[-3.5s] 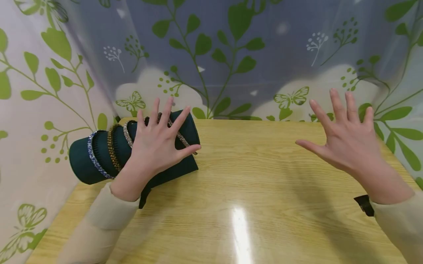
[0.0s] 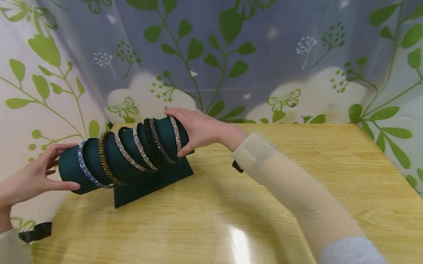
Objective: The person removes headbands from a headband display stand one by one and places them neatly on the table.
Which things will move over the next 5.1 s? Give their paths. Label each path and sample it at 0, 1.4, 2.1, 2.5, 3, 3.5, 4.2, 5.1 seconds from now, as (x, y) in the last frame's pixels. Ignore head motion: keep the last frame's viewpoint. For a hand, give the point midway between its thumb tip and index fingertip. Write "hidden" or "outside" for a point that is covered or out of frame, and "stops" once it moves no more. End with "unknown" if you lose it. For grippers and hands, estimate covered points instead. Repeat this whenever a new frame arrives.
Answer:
silver rhinestone headband: (176, 133) (212, 126) (239, 129) (221, 141) (218, 150) (220, 149) (228, 143) (226, 134)
right hand: (173, 133) (205, 128) (235, 127) (224, 141) (222, 151) (225, 149) (252, 151) (240, 150)

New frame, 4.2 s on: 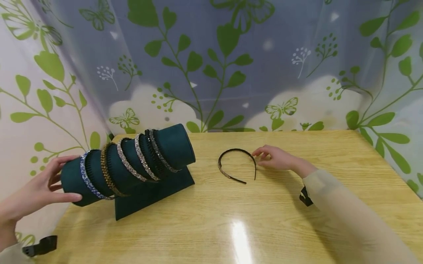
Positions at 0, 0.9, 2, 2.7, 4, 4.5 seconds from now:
silver rhinestone headband: (229, 150) (226, 141) (226, 135) stops
dark gray rhinestone headband: (157, 151) (157, 151) (157, 151) (157, 151) (178, 138) (186, 135)
right hand: (253, 158) (241, 158) (232, 138) (169, 140) (174, 136) (183, 131)

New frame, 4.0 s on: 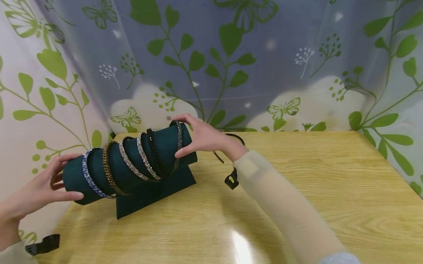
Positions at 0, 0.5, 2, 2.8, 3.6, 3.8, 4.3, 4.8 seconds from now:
dark gray rhinestone headband: (180, 138) (187, 135) (243, 144) (257, 149) (256, 159) (257, 154) (259, 152) (257, 146)
right hand: (176, 136) (185, 131) (237, 143) (255, 150) (256, 156) (269, 151) (286, 162) (278, 164)

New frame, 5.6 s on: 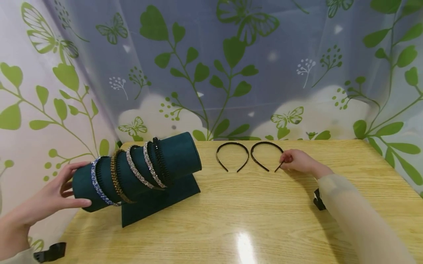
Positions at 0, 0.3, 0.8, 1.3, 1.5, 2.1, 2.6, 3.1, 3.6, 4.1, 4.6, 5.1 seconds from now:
black beaded headband: (160, 159) (160, 159) (160, 159) (160, 159) (160, 159) (160, 159) (159, 158) (158, 158) (172, 154) (183, 147) (186, 145) (202, 145)
right hand: (277, 163) (276, 161) (257, 146) (218, 136) (199, 137) (161, 154) (161, 157) (159, 159) (169, 152) (181, 145) (184, 143) (197, 145)

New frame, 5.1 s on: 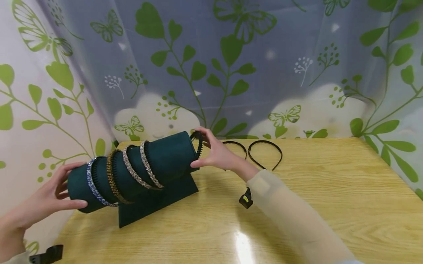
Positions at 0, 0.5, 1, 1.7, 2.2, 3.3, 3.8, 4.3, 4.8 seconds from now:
black beaded headband: (200, 144) (215, 154) (257, 148) (291, 148) (291, 162) (295, 160) (296, 160) (299, 156) (298, 151)
right hand: (194, 144) (210, 154) (250, 147) (289, 148) (289, 162) (324, 167) (325, 174) (327, 179) (321, 173)

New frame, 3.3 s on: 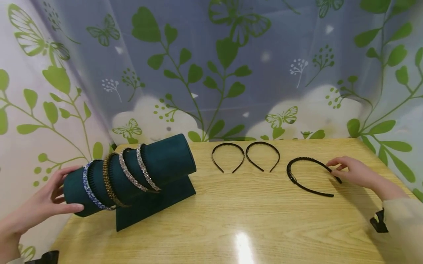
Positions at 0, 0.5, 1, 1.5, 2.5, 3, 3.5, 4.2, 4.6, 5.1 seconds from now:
black beaded headband: (293, 161) (293, 161) (297, 157) (295, 152) (296, 142) stops
right hand: (321, 167) (322, 175) (324, 179) (319, 174) (310, 163) (282, 151) (221, 138) (146, 158) (142, 164) (146, 164)

